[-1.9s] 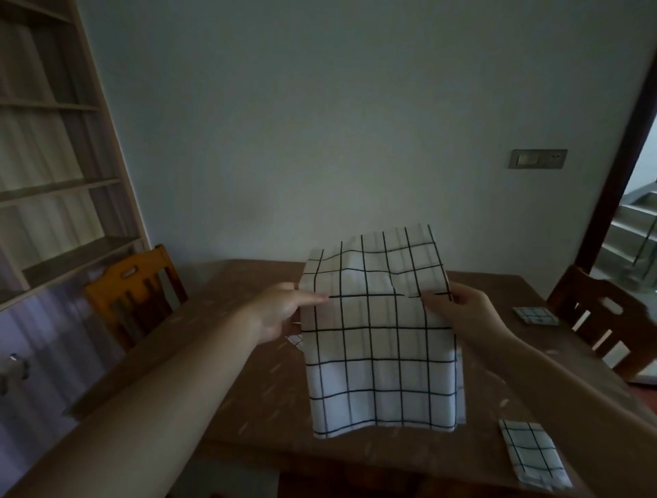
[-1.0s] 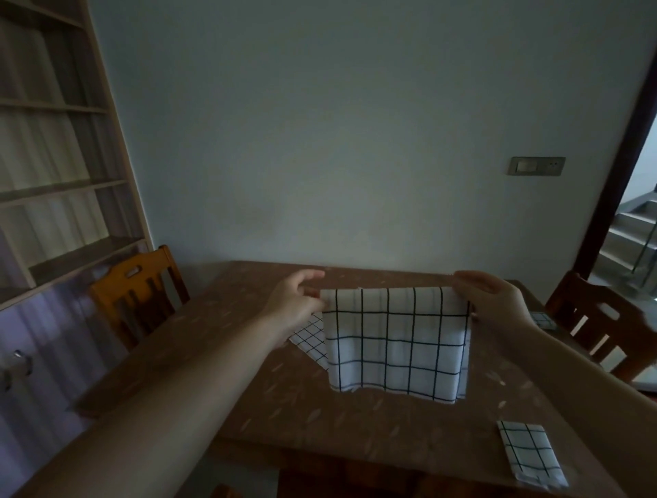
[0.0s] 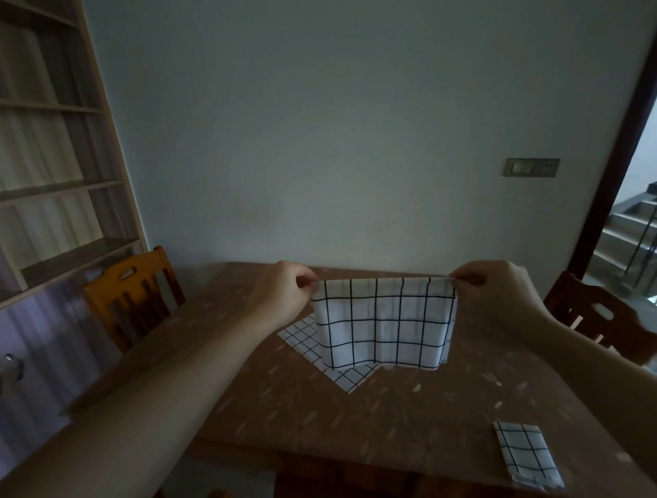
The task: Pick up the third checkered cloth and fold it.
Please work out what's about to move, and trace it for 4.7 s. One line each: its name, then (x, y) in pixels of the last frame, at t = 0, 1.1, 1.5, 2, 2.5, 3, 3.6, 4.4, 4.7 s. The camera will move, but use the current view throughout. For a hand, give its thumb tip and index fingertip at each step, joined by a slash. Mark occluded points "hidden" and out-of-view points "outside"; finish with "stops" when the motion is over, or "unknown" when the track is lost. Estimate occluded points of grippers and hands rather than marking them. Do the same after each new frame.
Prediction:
white checkered cloth: (386, 322) (362, 336) (345, 333) (356, 353) (351, 344) (373, 362) (346, 337) (386, 351) (375, 348)
left hand: (316, 280)/(321, 281) (349, 286)/(347, 285) (357, 274)/(359, 271) (356, 269)/(366, 276) (361, 267)/(368, 283) (364, 266)/(375, 278) (331, 265)/(335, 268) (384, 296)/(379, 292) (388, 264)/(385, 265)
right hand: (459, 278)/(449, 277) (406, 284)/(404, 287) (376, 291)/(376, 274) (370, 283)/(365, 279) (381, 286)/(389, 295) (385, 284)/(406, 302) (409, 300)/(408, 304) (407, 276)/(404, 267) (416, 313)/(419, 317)

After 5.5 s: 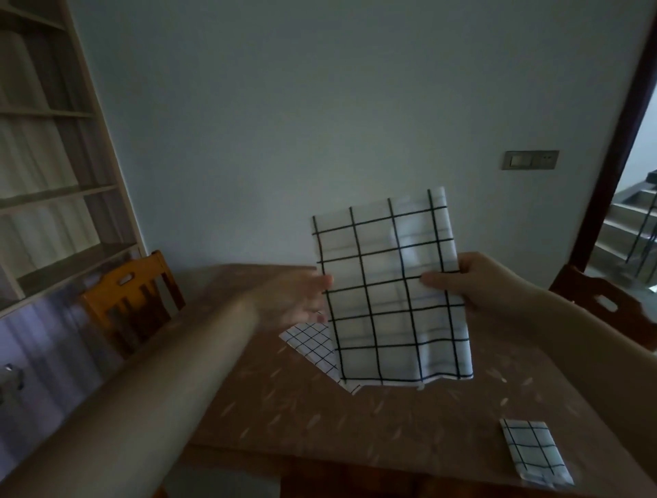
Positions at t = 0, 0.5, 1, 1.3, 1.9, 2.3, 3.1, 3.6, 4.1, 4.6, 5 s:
white checkered cloth: (392, 290) (402, 312) (410, 302) (401, 304) (401, 320) (435, 342) (379, 309) (407, 348) (395, 308) (407, 298) (423, 313)
left hand: (345, 281)/(336, 291) (357, 300)/(364, 293) (352, 290)/(372, 296) (345, 276)/(362, 291) (360, 288)/(371, 270) (386, 309)/(394, 304) (341, 245)/(330, 274) (399, 301)/(401, 312) (375, 276)/(376, 293) (376, 290)/(385, 290) (369, 291)/(385, 291)
right hand: (417, 280)/(417, 286) (447, 306)/(442, 306) (457, 279)/(467, 285) (460, 282)/(459, 294) (449, 278)/(434, 273) (411, 277)/(435, 303) (439, 293)/(440, 304) (405, 256)/(411, 266) (429, 271)/(429, 298) (429, 302)/(418, 300) (450, 302)/(445, 302)

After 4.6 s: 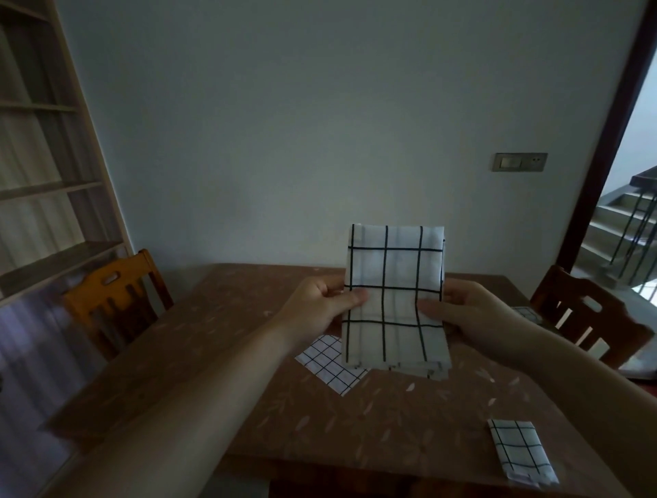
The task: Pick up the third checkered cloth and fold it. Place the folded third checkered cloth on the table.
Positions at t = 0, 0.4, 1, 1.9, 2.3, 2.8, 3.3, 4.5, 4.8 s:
white checkered cloth: (395, 300) (411, 316) (406, 345) (375, 328) (327, 350) (338, 417) (338, 423) stops
left hand: (364, 293)/(373, 292) (357, 293)/(372, 293) (389, 320)/(397, 324) (378, 348)/(382, 344) (301, 362)/(305, 368) (320, 421)/(320, 425) (325, 421)/(322, 416) (272, 309)/(285, 294) (306, 316)/(318, 297)
right hand: (417, 305)/(406, 302) (438, 305)/(433, 305) (415, 294)/(407, 295) (383, 318)/(388, 345) (336, 330)/(340, 353) (352, 423)/(346, 421) (350, 428)/(354, 420) (297, 332)/(332, 331) (325, 331)/(356, 326)

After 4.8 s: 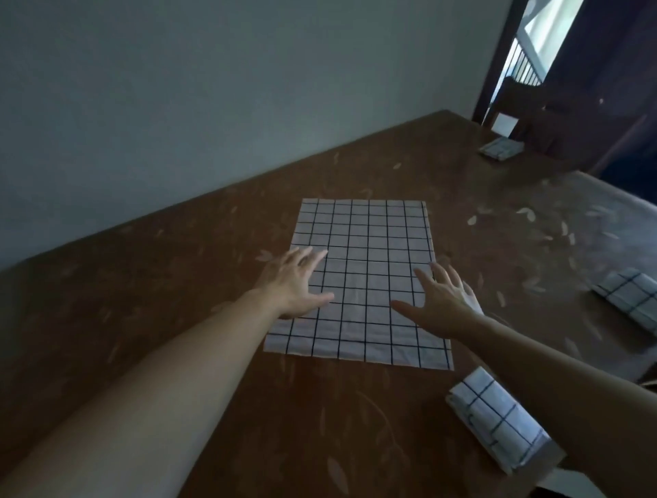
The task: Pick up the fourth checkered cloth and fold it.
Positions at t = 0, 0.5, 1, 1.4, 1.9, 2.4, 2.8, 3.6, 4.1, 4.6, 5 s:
white checkered cloth: (361, 275) (362, 273) (358, 284) (368, 290) (255, 310) outside hidden hidden hidden hidden hidden
left hand: (334, 292)/(324, 245) (342, 289)/(330, 250) (327, 281)/(325, 272) (364, 250)/(358, 258) (221, 283)/(229, 294) unknown
right hand: (389, 300)/(415, 262) (372, 287)/(394, 252) (388, 281)/(382, 288) (392, 266)/(392, 256) (345, 237)/(349, 253) unknown

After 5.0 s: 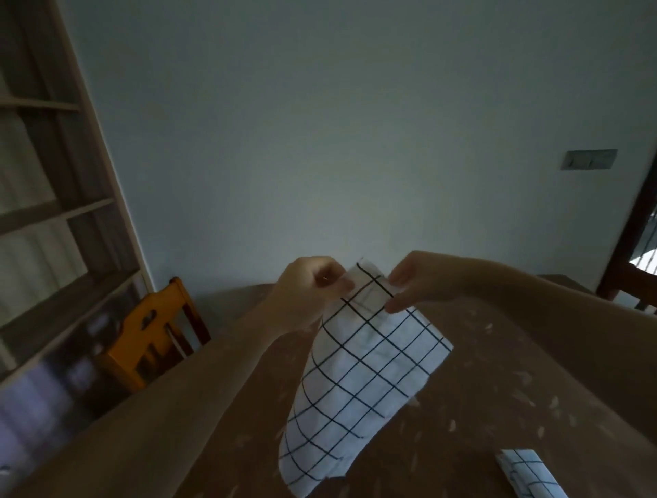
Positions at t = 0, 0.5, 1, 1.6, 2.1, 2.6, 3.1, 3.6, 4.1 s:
white checkered cloth: (357, 368) (347, 354) (377, 325) (388, 332) (412, 346) (418, 366) (428, 352) (426, 340) (403, 355)
left hand: (356, 279)/(351, 287) (317, 257)/(318, 267) (315, 257)/(320, 263) (307, 246)/(333, 258) (361, 282)/(368, 286) (360, 296)/(366, 302) (361, 316)/(344, 300) (363, 288)/(364, 288) (403, 319)/(396, 307)
right hand: (382, 308)/(406, 301) (392, 289)/(402, 285) (430, 242)/(452, 271) (445, 220)/(453, 255) (465, 265)/(449, 281) (463, 325)/(454, 319) (480, 302)/(479, 295) (489, 309)/(489, 309) (413, 309)/(412, 317)

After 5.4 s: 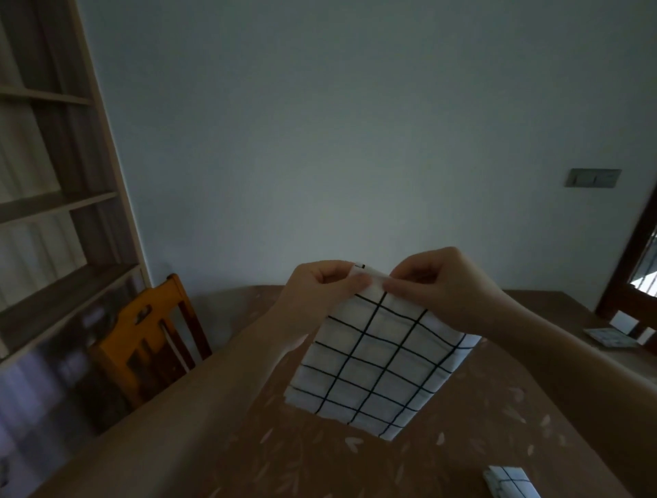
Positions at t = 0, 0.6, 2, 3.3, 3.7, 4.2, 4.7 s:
white checkered cloth: (378, 354) (373, 346) (435, 305) (438, 305) (436, 322) (460, 362) (417, 323)
left hand: (367, 278)/(373, 277) (344, 265)/(347, 275) (352, 242)/(389, 285) (393, 269)/(405, 296) (403, 299)/(406, 291) (428, 290)/(425, 311) (384, 259)/(360, 288)
right hand: (382, 280)/(385, 289) (436, 285)/(437, 296) (460, 280)/(483, 297) (514, 277)/(494, 287) (496, 293)/(474, 273) (431, 278)/(432, 298) (474, 310)/(472, 321)

